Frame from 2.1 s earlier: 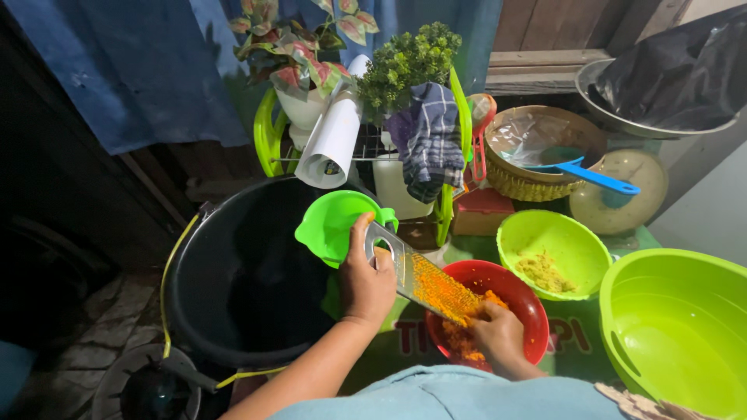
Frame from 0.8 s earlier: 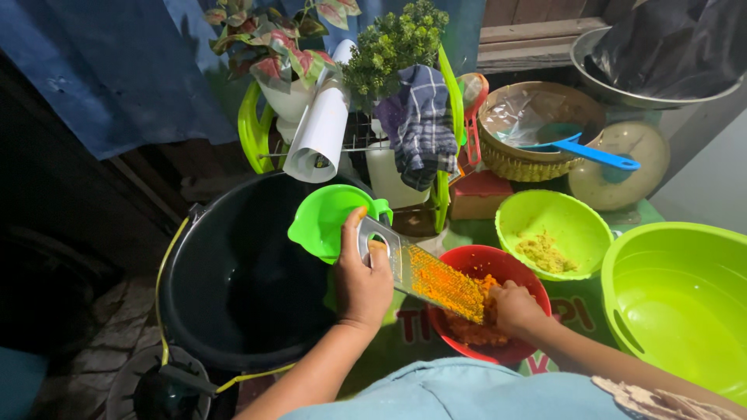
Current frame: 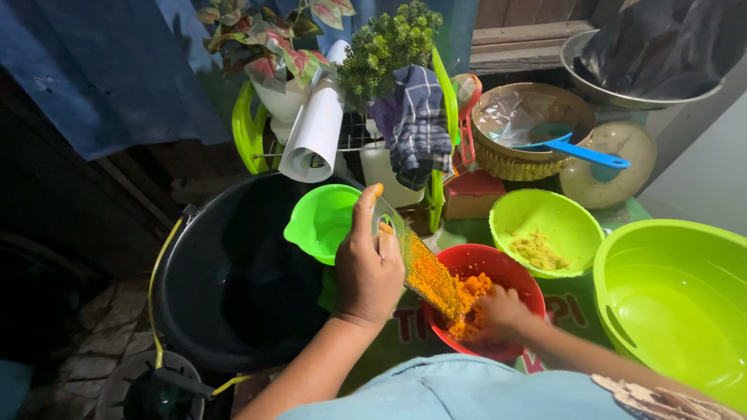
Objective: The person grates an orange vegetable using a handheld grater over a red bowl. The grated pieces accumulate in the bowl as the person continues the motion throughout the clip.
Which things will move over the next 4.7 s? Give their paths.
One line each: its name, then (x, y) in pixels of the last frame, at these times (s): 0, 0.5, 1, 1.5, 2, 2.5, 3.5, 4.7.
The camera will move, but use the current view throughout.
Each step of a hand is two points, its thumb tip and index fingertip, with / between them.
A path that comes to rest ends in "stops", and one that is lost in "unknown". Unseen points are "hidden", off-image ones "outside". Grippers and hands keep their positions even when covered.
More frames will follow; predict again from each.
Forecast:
left hand: (381, 230)/(376, 187) (381, 229)/(373, 185) (382, 231)/(372, 190) (379, 225)/(371, 179) (384, 219)/(380, 172) (380, 221)/(372, 178) (370, 224)/(357, 186) (389, 234)/(362, 201)
right hand: (478, 339)/(482, 306) (492, 306)/(492, 295) (473, 300)/(459, 279) (482, 297)/(466, 283) (470, 344)/(468, 340) (476, 343)/(476, 311) (483, 310)/(490, 301) (489, 297)/(484, 289)

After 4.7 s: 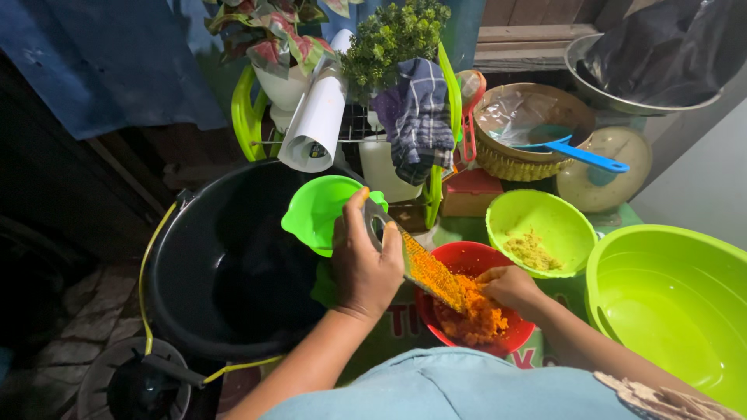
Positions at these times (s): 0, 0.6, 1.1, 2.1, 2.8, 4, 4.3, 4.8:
metal handheld grater: (419, 264) (414, 268) (418, 265) (411, 261) stops
orange vegetable piece: hidden (470, 275) (487, 297) (449, 270) (434, 261) (430, 262) (440, 268) (438, 267)
left hand: (390, 224)/(365, 190) (369, 229)/(361, 206) stops
right hand: (483, 292)/(478, 284) (470, 280)/(470, 274) (488, 301)/(481, 308) (444, 271)/(447, 266) (435, 261)/(438, 253) (434, 266)/(432, 259) (440, 270)/(439, 268) (442, 272)/(437, 269)

